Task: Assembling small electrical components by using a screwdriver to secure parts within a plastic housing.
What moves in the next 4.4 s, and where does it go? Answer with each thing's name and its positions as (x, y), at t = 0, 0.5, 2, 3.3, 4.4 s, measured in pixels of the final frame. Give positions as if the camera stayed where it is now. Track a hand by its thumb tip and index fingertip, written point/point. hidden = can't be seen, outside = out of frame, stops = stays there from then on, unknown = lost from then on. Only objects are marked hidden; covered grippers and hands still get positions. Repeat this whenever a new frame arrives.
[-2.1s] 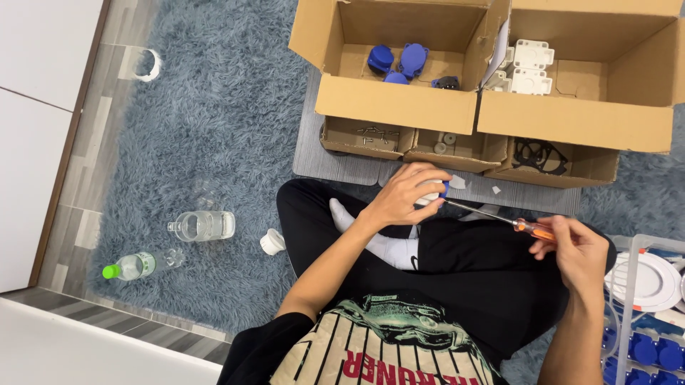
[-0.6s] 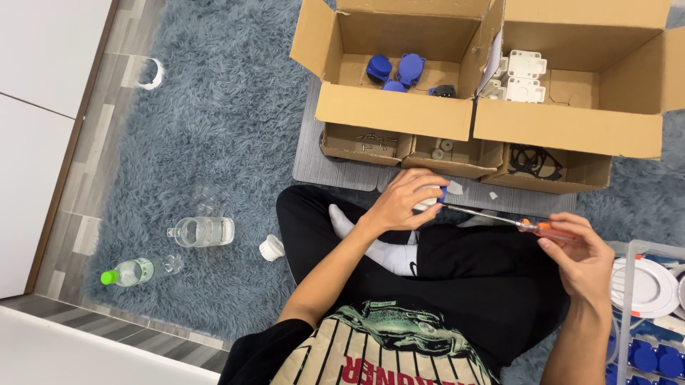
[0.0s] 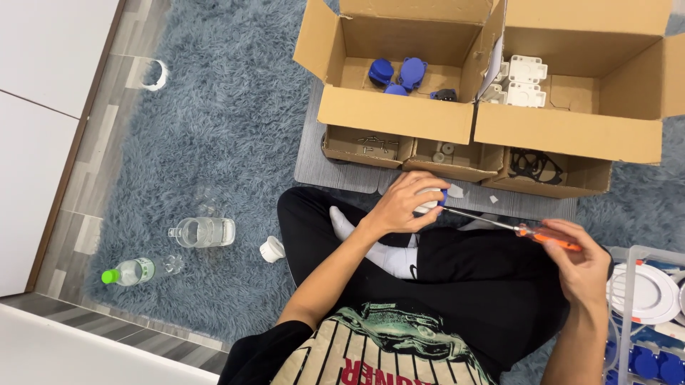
left hand: (438, 208)/(442, 199) (435, 211)/(441, 198) (440, 205)/(444, 197) (445, 210)/(444, 180) (441, 210)/(442, 201)
right hand: (549, 242)/(549, 229) (545, 249)/(554, 234) (545, 253)/(554, 239) (565, 236)/(566, 230) (562, 237)/(562, 234)

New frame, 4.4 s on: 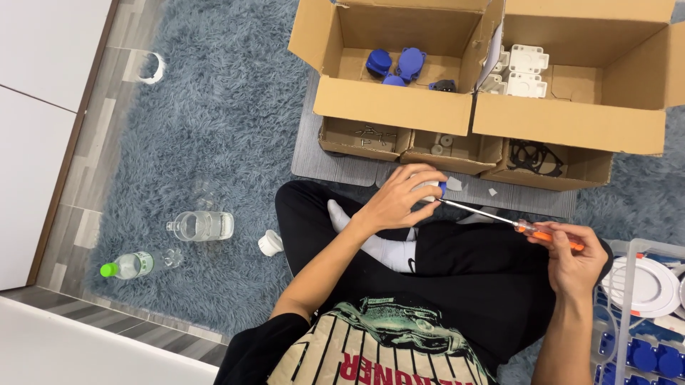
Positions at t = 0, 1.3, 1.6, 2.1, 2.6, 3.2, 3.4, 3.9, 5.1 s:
right hand: (558, 232)/(558, 229) (534, 243)/(544, 226) (543, 228)/(535, 224) (543, 226)/(533, 222) (540, 231)/(531, 222) (542, 231)/(537, 217) (537, 235)/(543, 217) (541, 228)/(538, 225) (537, 243)/(544, 230)

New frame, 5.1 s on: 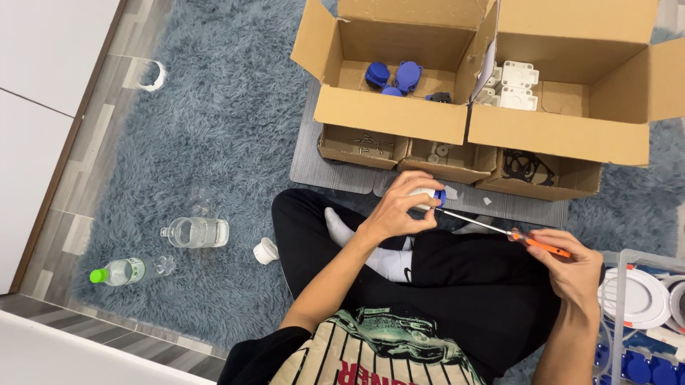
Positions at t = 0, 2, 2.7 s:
orange-handled screwdriver: (514, 234) (539, 233) (534, 237)
left hand: (430, 211)/(436, 206) (349, 224)/(367, 210) (361, 279)/(357, 271)
right hand: (532, 251)/(539, 239) (560, 249)/(566, 241) (555, 251)/(560, 244)

